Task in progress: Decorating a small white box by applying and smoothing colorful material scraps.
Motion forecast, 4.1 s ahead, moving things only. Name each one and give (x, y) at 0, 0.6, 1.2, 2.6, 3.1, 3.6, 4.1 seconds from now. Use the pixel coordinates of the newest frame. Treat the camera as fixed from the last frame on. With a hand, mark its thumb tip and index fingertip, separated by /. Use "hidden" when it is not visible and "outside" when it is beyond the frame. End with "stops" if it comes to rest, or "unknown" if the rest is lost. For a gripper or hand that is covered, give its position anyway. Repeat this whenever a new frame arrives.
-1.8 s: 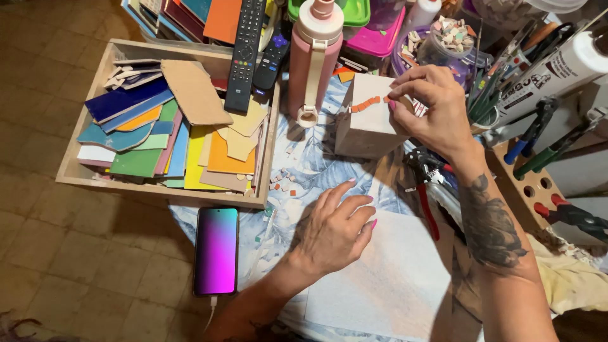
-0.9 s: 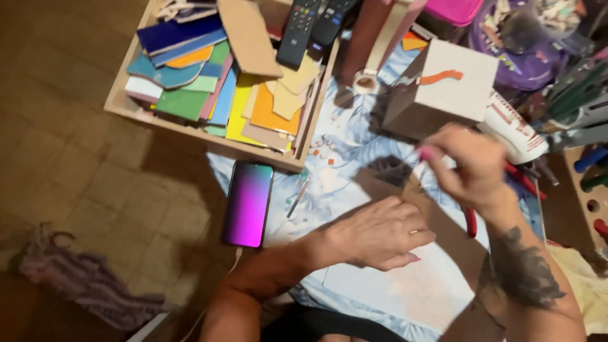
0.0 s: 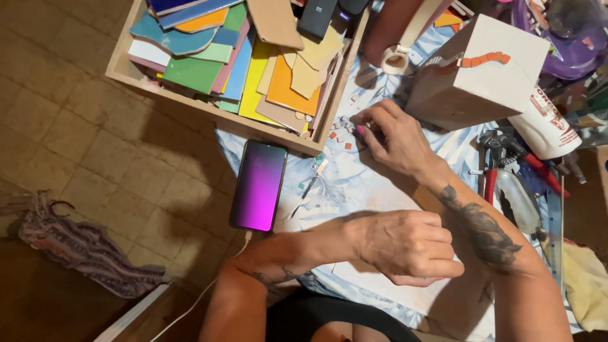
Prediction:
small orange mosaic tile: (333, 135) (333, 135) (333, 135) hidden hidden (428, 200) (407, 259)
left hand: (446, 272)/(449, 264) (446, 271)/(441, 267) (445, 266)/(438, 265) (442, 264)/(434, 264) (441, 267)/(446, 264) (436, 254)/(451, 231) (417, 308)/(431, 297)
right hand: (362, 128)/(358, 119) (336, 144)/(343, 132) (349, 131)/(349, 121) (336, 131)/(338, 122) (348, 138)/(354, 133) (440, 209)/(429, 207) (425, 284)/(412, 276)

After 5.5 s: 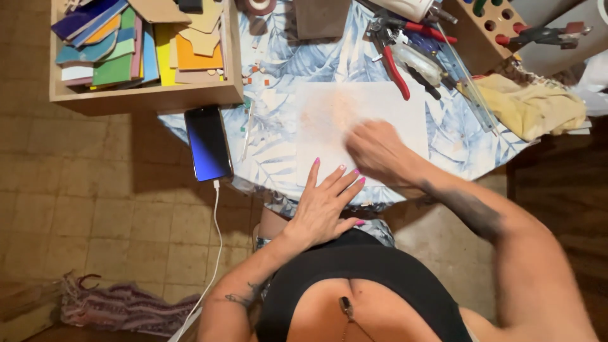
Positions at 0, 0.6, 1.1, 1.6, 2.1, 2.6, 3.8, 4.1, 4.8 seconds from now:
left hand: (362, 222)/(364, 182) (361, 221)/(366, 181) (360, 222)/(367, 181) (359, 222)/(366, 180) (377, 179)/(381, 157) (371, 183)/(370, 159) (362, 214)/(361, 173) (372, 206)/(364, 169) (369, 180)/(379, 159)
right hand: (347, 147)/(357, 148) (374, 168)/(385, 169) (395, 179)/(403, 179) (352, 141)/(359, 142) (384, 166)/(377, 177) (374, 169)/(374, 178) (319, 121)/(326, 121) (409, 176)/(416, 178) (378, 168)/(377, 187)

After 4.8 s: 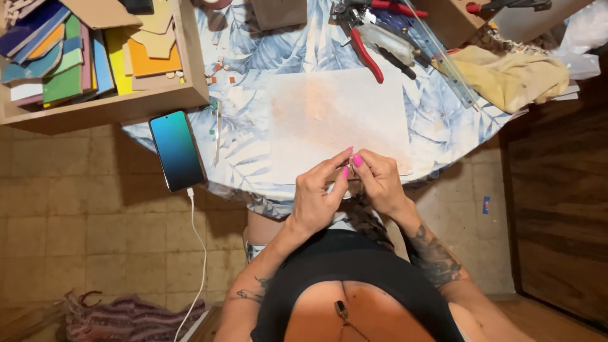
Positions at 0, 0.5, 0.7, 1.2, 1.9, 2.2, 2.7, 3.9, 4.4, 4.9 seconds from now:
left hand: (343, 172)/(351, 149) (344, 173)/(347, 158) (345, 174)/(348, 160) (344, 174)/(344, 162) (347, 200)/(335, 162) (347, 207)/(335, 163) (344, 167)/(348, 145) (336, 179)/(343, 138) (333, 179)/(343, 138) (286, 150)/(294, 117)
right hand: (352, 158)/(354, 179) (353, 154)/(351, 169) (353, 153)/(349, 169) (346, 161)/(346, 176) (346, 142)/(354, 141) (324, 131)/(331, 128) (351, 156)/(343, 165) (343, 155)/(337, 166) (350, 162)/(340, 170) (336, 53)/(338, 62)

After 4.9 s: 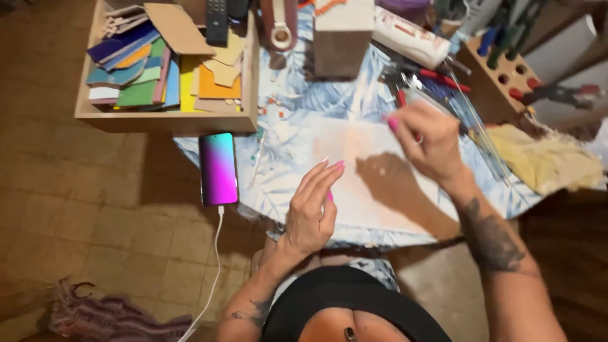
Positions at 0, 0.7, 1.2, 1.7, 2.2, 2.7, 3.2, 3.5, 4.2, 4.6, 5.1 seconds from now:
small orange mosaic tile: (280, 114) (280, 114) (280, 114) (280, 114) hidden hidden hidden (359, 179) hidden hidden hidden
left hand: (328, 194)/(343, 167) (300, 178)/(317, 164) (299, 176)/(316, 164) (299, 177)/(314, 164) (297, 176)/(313, 166) (327, 174)/(324, 180) (341, 191)/(342, 199) (352, 199)/(352, 186) (355, 206)/(357, 194) (373, 263)/(364, 213) (368, 268)/(362, 213)
right hand: (390, 118)/(390, 125) outside outside (302, 88)/(302, 82) (279, 117)/(283, 108) (340, 179)/(339, 171) (352, 185)/(350, 200) (361, 180)/(361, 203) (360, 188)/(362, 207) (384, 206)/(396, 209) (355, 181)/(361, 183)

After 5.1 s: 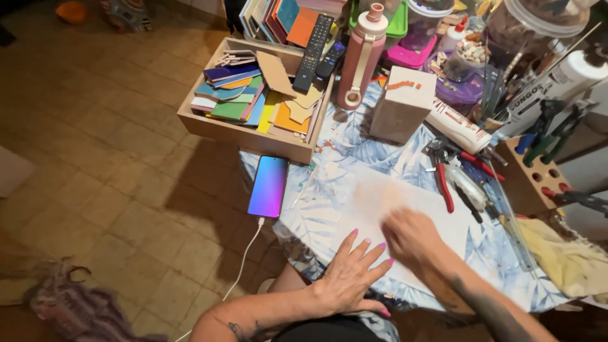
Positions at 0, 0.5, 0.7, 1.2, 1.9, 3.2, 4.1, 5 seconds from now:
left hand: (385, 316)/(389, 261) (385, 317)/(389, 260) (383, 317)/(389, 260) (382, 316)/(390, 261) (380, 316)/(390, 259) (395, 308)/(399, 257) (417, 248)/(431, 237) (407, 258)/(409, 240)
right hand: (386, 232)/(392, 236) (366, 205)/(372, 209) (417, 266)/(422, 271) (392, 239)/(398, 245) (423, 270)/(429, 276) (440, 283)/(448, 286) (434, 237)/(420, 245) (413, 246)/(406, 256)

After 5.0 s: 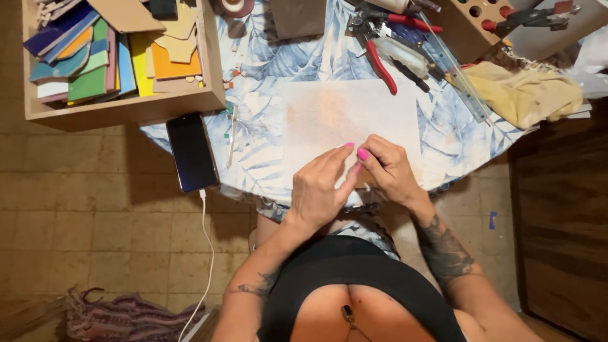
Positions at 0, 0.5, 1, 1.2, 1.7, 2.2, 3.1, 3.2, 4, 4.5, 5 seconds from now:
small orange mosaic tile: hidden hidden hidden hidden hidden hidden (364, 132) (351, 123) (343, 121) (345, 129) (346, 133)
left hand: (357, 168)/(353, 149) (362, 208)/(357, 171) (357, 217)/(355, 171) (358, 216)/(356, 171) (358, 217)/(356, 170) (352, 220)/(354, 170) (354, 151)/(355, 122) (347, 135)/(348, 108) (336, 133)/(343, 112) (340, 139)/(344, 121) (344, 141)/(345, 130)
right hand: (361, 150)/(359, 163) (330, 132)/(339, 134) (387, 165)/(391, 166) (302, 116)/(310, 117) (351, 140)/(353, 140) (393, 158)/(400, 158) (370, 129)/(365, 143) (354, 117)/(348, 134) (346, 120)/(342, 133) (349, 124)/(343, 137) (353, 128)/(346, 150)

